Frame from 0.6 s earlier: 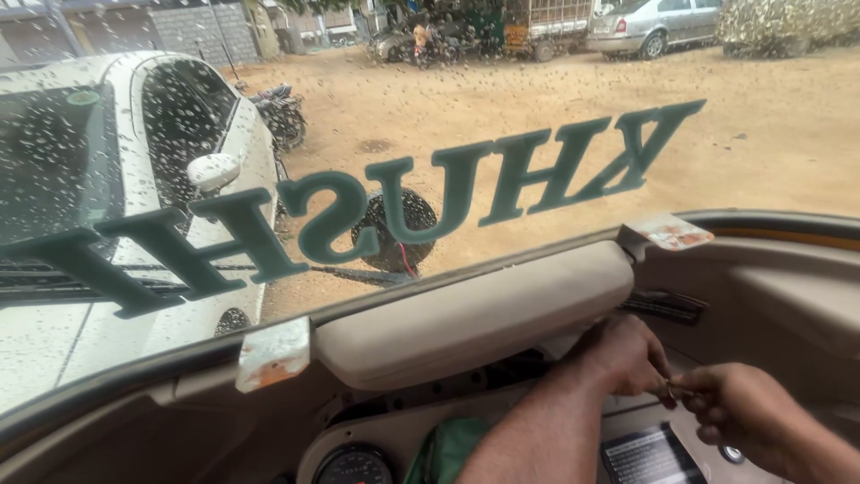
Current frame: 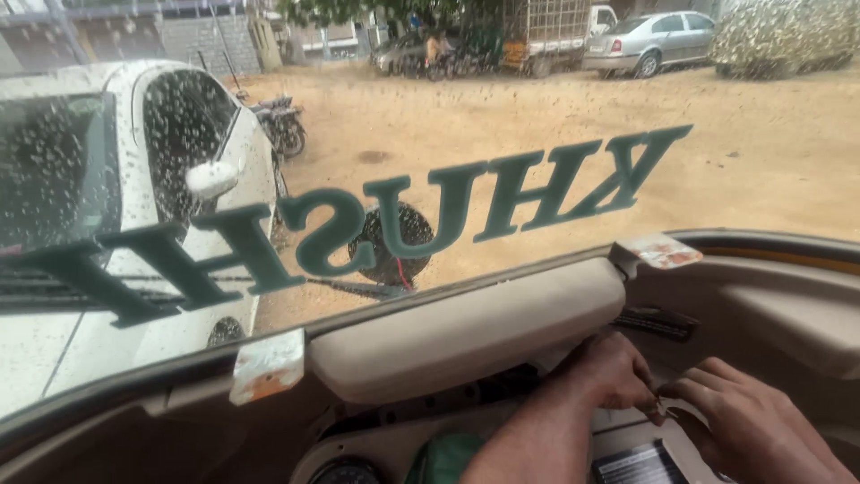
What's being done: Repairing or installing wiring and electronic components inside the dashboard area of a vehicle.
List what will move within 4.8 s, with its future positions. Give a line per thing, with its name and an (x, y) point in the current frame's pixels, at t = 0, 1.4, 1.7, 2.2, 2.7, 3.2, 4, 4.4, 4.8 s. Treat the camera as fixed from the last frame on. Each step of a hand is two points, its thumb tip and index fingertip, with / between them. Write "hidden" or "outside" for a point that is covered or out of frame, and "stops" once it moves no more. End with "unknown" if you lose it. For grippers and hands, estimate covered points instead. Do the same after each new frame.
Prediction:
thin wire bundle with red connector: (658, 411) (655, 402) (649, 392) (667, 392) (653, 397) (655, 400) (661, 390) (658, 399) (630, 395)
left hand: (656, 424)/(649, 398) (652, 413)/(647, 393) (653, 409)/(646, 385) (662, 400)/(660, 381) (654, 407)/(652, 385) (655, 406)/(648, 385) (660, 401)/(659, 381) (653, 396)/(660, 383) (627, 385)/(629, 373)
right hand: (681, 423)/(673, 399) (667, 393)/(676, 399) (671, 397)/(673, 382) (675, 382)/(676, 396) (692, 386)/(684, 367) (689, 403)/(659, 378) (691, 380)/(689, 380) (671, 397)/(672, 403) (688, 385)/(705, 392)

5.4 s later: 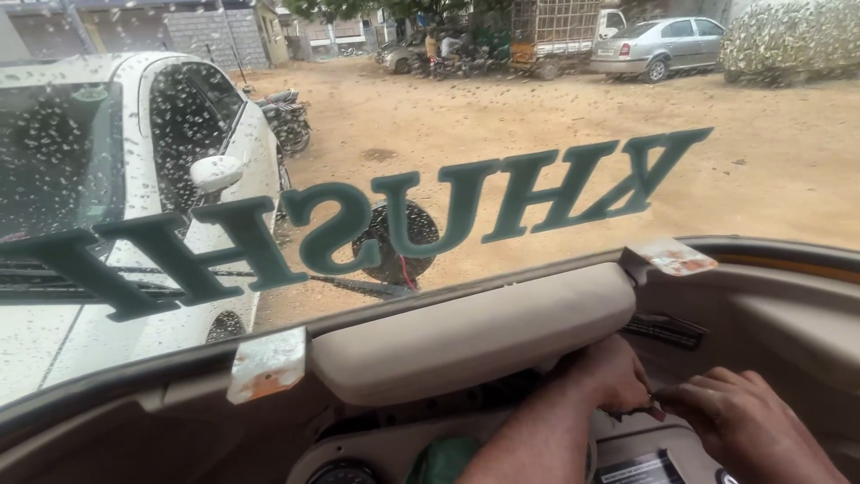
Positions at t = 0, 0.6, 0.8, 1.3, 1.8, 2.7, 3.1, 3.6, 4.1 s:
thin wire bundle with red connector: (653, 406) (654, 429) (661, 419) (664, 422) (662, 404) (644, 413) (649, 403) (651, 410) (670, 409)
left hand: (660, 423)/(644, 395) (646, 424)/(640, 400) (649, 417)/(645, 399) (653, 412)/(642, 388) (660, 422)/(649, 398) (634, 426)/(644, 401) (644, 424)/(646, 393) (671, 411)/(632, 405) (648, 413)/(638, 408)
right hand: (687, 413)/(663, 401) (673, 403)/(677, 416) (682, 401)/(685, 392) (685, 415)/(675, 411) (671, 399)/(679, 407) (664, 421)/(671, 413) (683, 389)/(691, 412) (661, 416)/(668, 406) (672, 413)/(672, 395)

